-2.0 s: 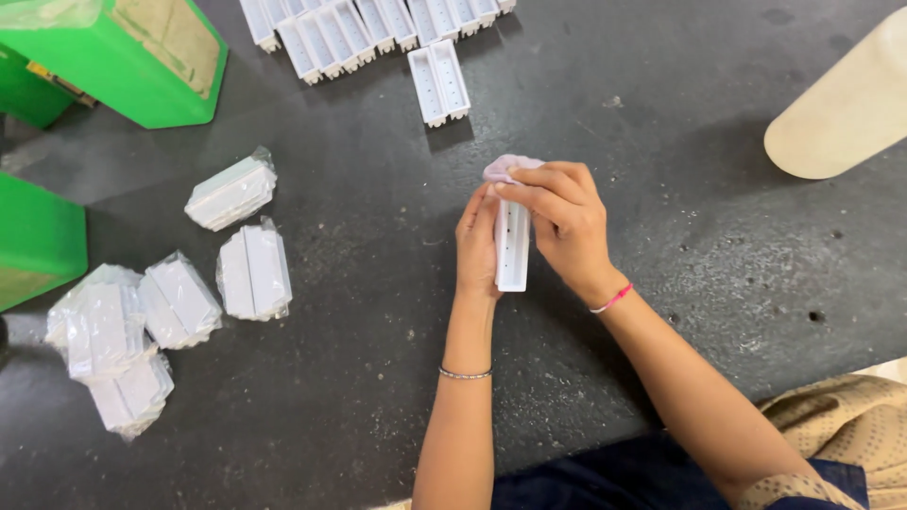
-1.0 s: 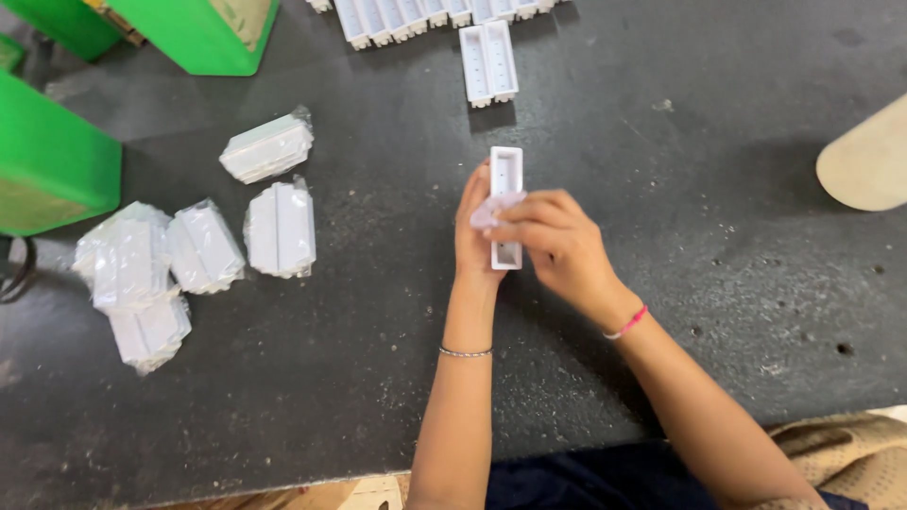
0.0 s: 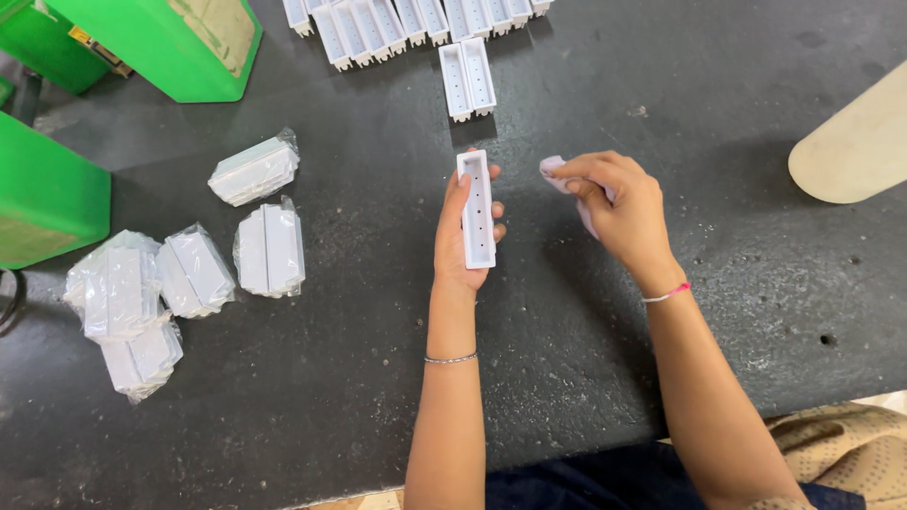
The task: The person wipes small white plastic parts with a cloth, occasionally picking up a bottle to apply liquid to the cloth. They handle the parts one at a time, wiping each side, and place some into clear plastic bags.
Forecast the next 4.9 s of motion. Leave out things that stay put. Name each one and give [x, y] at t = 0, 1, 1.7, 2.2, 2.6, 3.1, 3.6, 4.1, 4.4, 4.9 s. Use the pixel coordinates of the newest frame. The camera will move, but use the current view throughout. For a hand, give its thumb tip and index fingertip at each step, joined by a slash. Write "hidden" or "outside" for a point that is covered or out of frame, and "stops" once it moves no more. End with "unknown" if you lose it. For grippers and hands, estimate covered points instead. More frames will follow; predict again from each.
white rectangular plastic housing: [476, 210] [456, 206] [499, 222] [452, 214] [466, 224] [485, 227] [470, 218] [467, 213] [473, 209] [472, 203]
lilac wiping cloth: [572, 188] [545, 231] [565, 198] [501, 268] [562, 204] [553, 202] [484, 281] [540, 269] [558, 269] [565, 260]
left hand: [459, 177]/[478, 157] [426, 174]/[444, 144] [486, 185]/[515, 169] [440, 185]/[454, 165] [434, 183]/[465, 167] [474, 190]/[504, 182] [452, 181]/[490, 160] [423, 175]/[457, 143] [444, 170]/[459, 140] [458, 172]/[447, 141]
right hand: [573, 184]/[556, 168] [537, 223]/[527, 208] [559, 184]/[556, 165] [502, 259]/[486, 248] [554, 187]/[551, 168] [550, 190]/[544, 168] [500, 283]/[473, 277] [536, 270]/[514, 266] [551, 268]/[529, 267] [552, 258]/[535, 254]

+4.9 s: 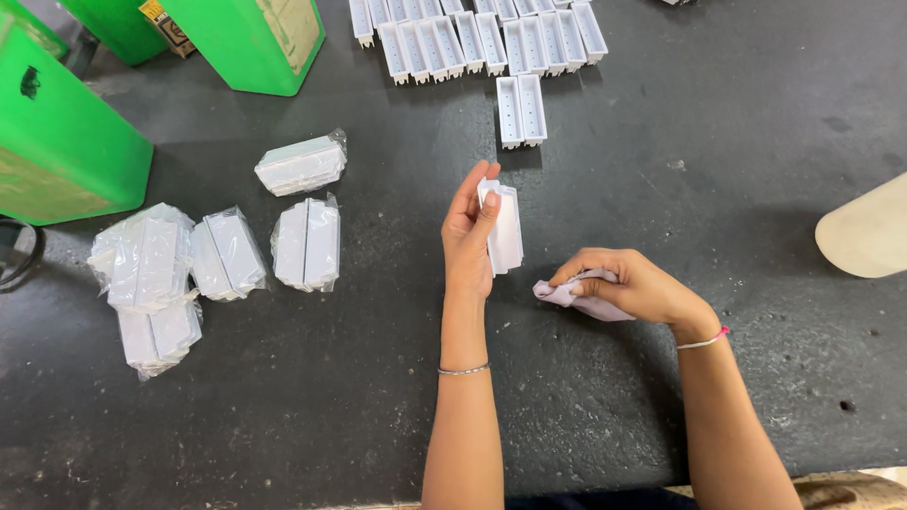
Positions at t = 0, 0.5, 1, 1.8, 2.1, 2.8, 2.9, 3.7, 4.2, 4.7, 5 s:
white rectangular plastic housing: [502, 227] [506, 226] [535, 215] [510, 207] [514, 203] [507, 193] [508, 193] [538, 222] [586, 204] [586, 119] [559, 102]
lilac wiping cloth: [585, 295] [585, 288] [583, 283] [602, 258] [614, 247] [617, 242] [616, 242] [607, 261] [614, 254] [593, 173] [590, 174]
left hand: [495, 195]/[486, 165] [505, 196]/[491, 161] [534, 214]/[511, 183] [508, 217]/[488, 202] [510, 221]/[496, 199] [502, 211]/[492, 182] [503, 211]/[492, 183] [511, 238]/[521, 209] [523, 220]/[509, 180] [541, 217]/[526, 185] [550, 210]/[535, 183]
right hand: [572, 291]/[556, 285] [577, 280]/[560, 271] [573, 276]/[557, 266] [591, 248]/[581, 232] [598, 236]/[592, 219] [595, 230]/[590, 214] [595, 231]/[589, 216] [590, 256]/[581, 232] [618, 239]/[626, 222] [593, 151]/[610, 139] [601, 159]/[607, 131]

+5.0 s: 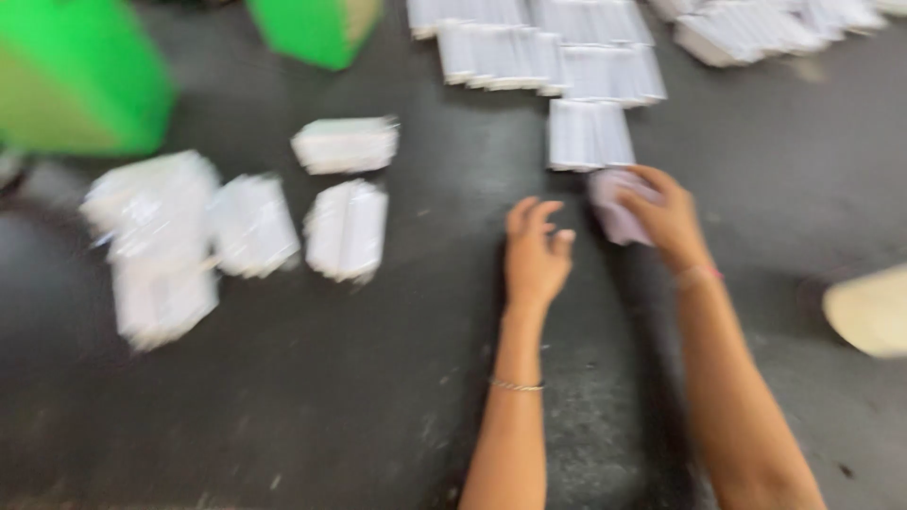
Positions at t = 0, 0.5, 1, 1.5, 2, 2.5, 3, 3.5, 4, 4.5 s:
lilac wiping cloth: [619, 207] [711, 236] [788, 260] [812, 291] stops
clear-wrapped pack of white plastic parts: [346, 229] [346, 229] [346, 229] [354, 200] [579, 254] [594, 279] [596, 303] [606, 305] [601, 306] [588, 298]
left hand: [566, 234]/[556, 205] [551, 209]/[546, 191] [458, 197]/[438, 174] [370, 215]/[311, 177] [547, 280]/[544, 215] [559, 276]/[563, 253] [565, 285]/[573, 279] [557, 285]/[560, 277] [553, 290]/[554, 282] [533, 271]/[536, 262]
right hand: [621, 194]/[628, 169] [750, 268]/[753, 242] [781, 268]/[786, 239] [644, 234]/[647, 218] [569, 262]/[580, 233] [569, 283]/[573, 262] [577, 296]/[585, 294] [561, 310]/[571, 286] [551, 308]/[563, 288] [544, 297]/[557, 275]

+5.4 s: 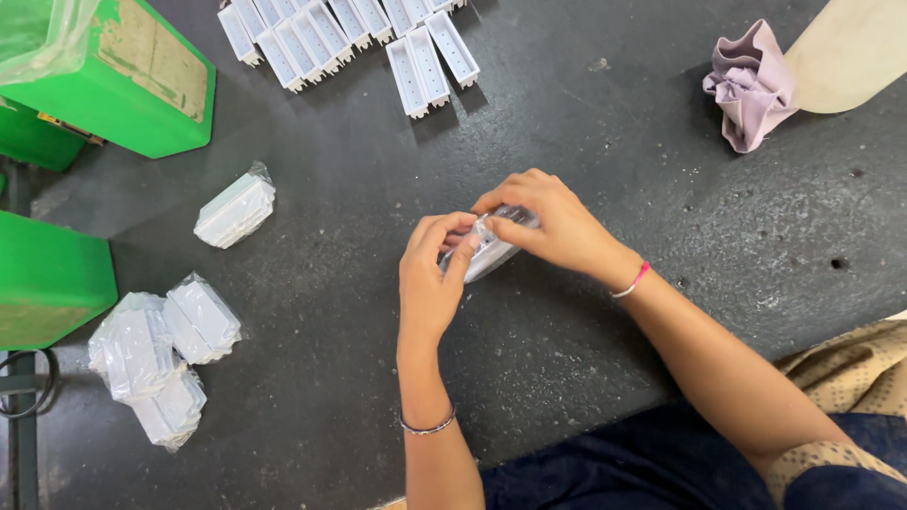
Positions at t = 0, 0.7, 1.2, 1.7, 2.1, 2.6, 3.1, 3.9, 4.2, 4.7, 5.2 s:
clear-wrapped pack of white plastic parts: [489, 242] [494, 244] [493, 248] [499, 248] [495, 253] [496, 246] [510, 239] [522, 232] [507, 241] [500, 245] [505, 251]
left hand: [474, 236]/[471, 218] [486, 236]/[479, 224] [491, 244]/[481, 233] [491, 241]/[482, 233] [491, 243]/[485, 237] [491, 241]/[481, 231] [498, 234]/[497, 225] [511, 225]/[507, 215] [497, 231]/[497, 220] [491, 233]/[485, 225] [494, 237]/[490, 232]
right hand: [493, 228]/[484, 213] [499, 226]/[492, 216] [494, 223]/[497, 218] [504, 238]/[494, 225] [495, 241]/[500, 230] [499, 235]/[492, 222] [524, 224]/[517, 210] [514, 219]/[521, 208] [503, 224]/[513, 215] [508, 229]/[503, 219] [506, 238]/[506, 226]

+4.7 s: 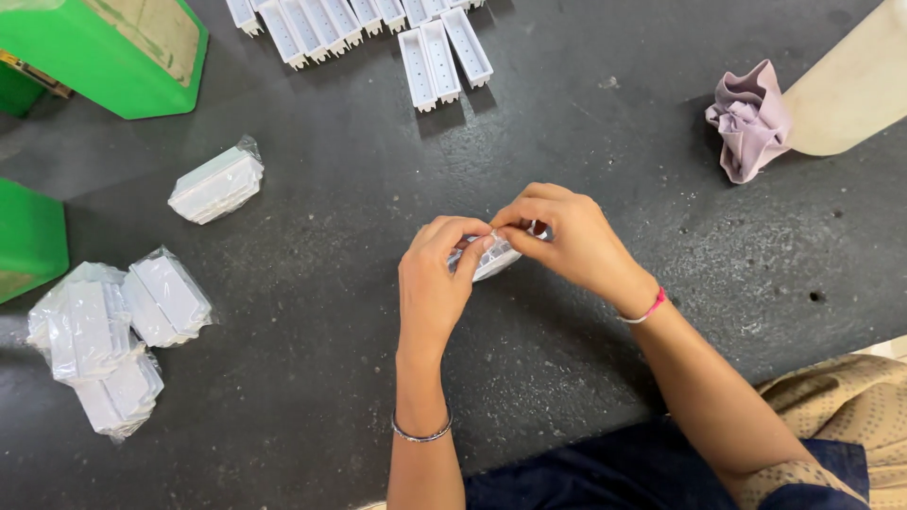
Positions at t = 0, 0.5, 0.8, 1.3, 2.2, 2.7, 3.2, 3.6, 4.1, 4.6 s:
clear-wrapped pack of white plastic parts: [495, 251] [498, 258] [495, 256] [493, 244] [445, 242] [434, 239] [441, 240] [425, 241] [429, 244] [409, 239]
left hand: [487, 238]/[482, 229] [489, 242]/[486, 237] [487, 241]/[487, 235] [471, 232]/[467, 219] [425, 218]/[419, 218] [404, 213]/[403, 207] [424, 222]/[421, 214] [385, 204]/[390, 201] [410, 222]/[401, 212] [376, 204]/[374, 198]
right hand: [504, 235]/[499, 225] [500, 245]/[501, 233] [493, 244]/[499, 232] [494, 252]/[481, 219] [443, 242]/[447, 211] [438, 246]/[444, 211] [438, 241]/[443, 208] [434, 242]/[444, 211] [429, 237]/[432, 209] [432, 238]/[429, 206]

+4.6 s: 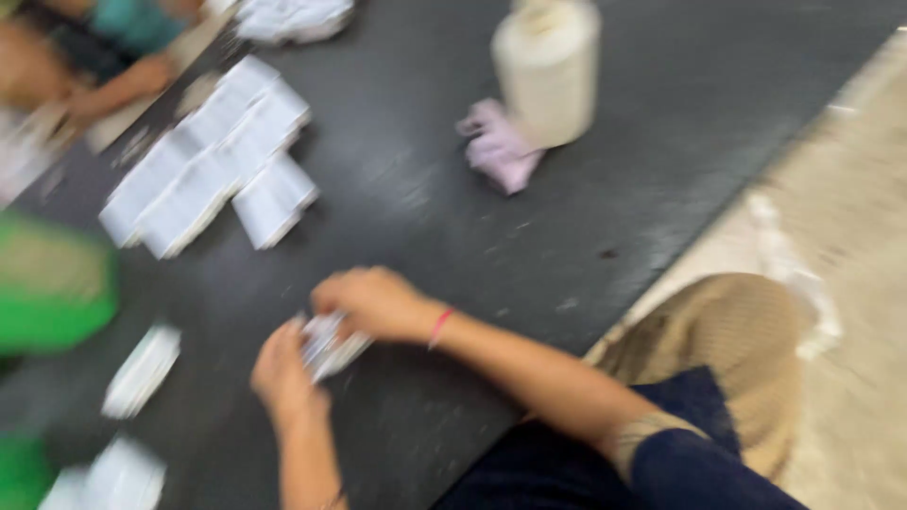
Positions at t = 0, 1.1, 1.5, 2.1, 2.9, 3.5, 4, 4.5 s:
clear-wrapped pack of white plastic parts: [332, 344] [350, 335] [366, 338] [362, 332] [331, 333] [337, 356] [338, 362] [335, 354]
left hand: [297, 327]/[296, 321] [335, 324]/[327, 319] [347, 330]/[339, 318] [343, 325]/[338, 324] [295, 351]/[292, 354] [307, 354]/[316, 351] [320, 343]/[318, 345] [327, 360]/[320, 364]
right hand: [341, 338]/[327, 314] [341, 322]/[342, 311] [338, 313]/[339, 310] [341, 315]/[337, 301] [351, 297]/[347, 296] [336, 339]/[326, 320] [360, 360]/[345, 340] [360, 336]/[358, 329]

